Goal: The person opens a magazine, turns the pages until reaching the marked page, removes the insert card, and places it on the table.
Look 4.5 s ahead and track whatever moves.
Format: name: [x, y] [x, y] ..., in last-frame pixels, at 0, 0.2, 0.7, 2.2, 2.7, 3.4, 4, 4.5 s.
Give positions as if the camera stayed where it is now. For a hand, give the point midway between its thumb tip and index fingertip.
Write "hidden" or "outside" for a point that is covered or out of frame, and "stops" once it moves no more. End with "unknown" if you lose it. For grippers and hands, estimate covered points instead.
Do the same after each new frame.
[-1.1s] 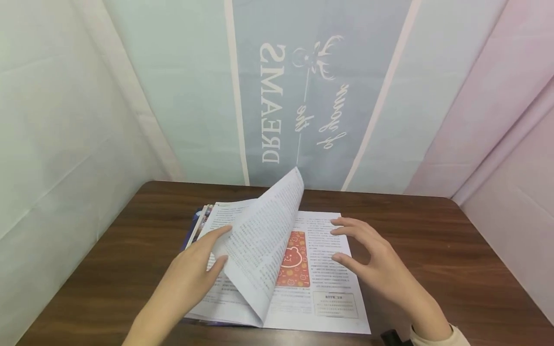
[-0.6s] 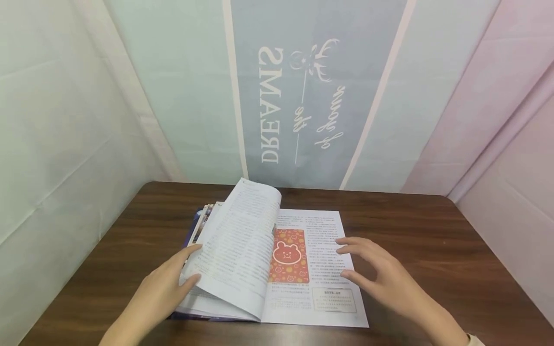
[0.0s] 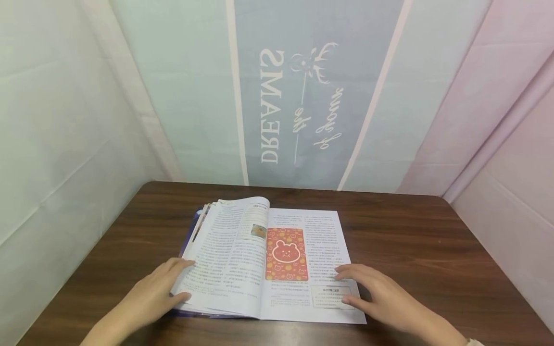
red card with bear design: [287, 254] [287, 254] [287, 254] [285, 254] [290, 252] [342, 247] [380, 254] [379, 254]
left hand: [193, 283] [194, 285] [203, 288] stops
right hand: [344, 294] [347, 294] [347, 289] [285, 238] [293, 227] [342, 221] [376, 227] [374, 229]

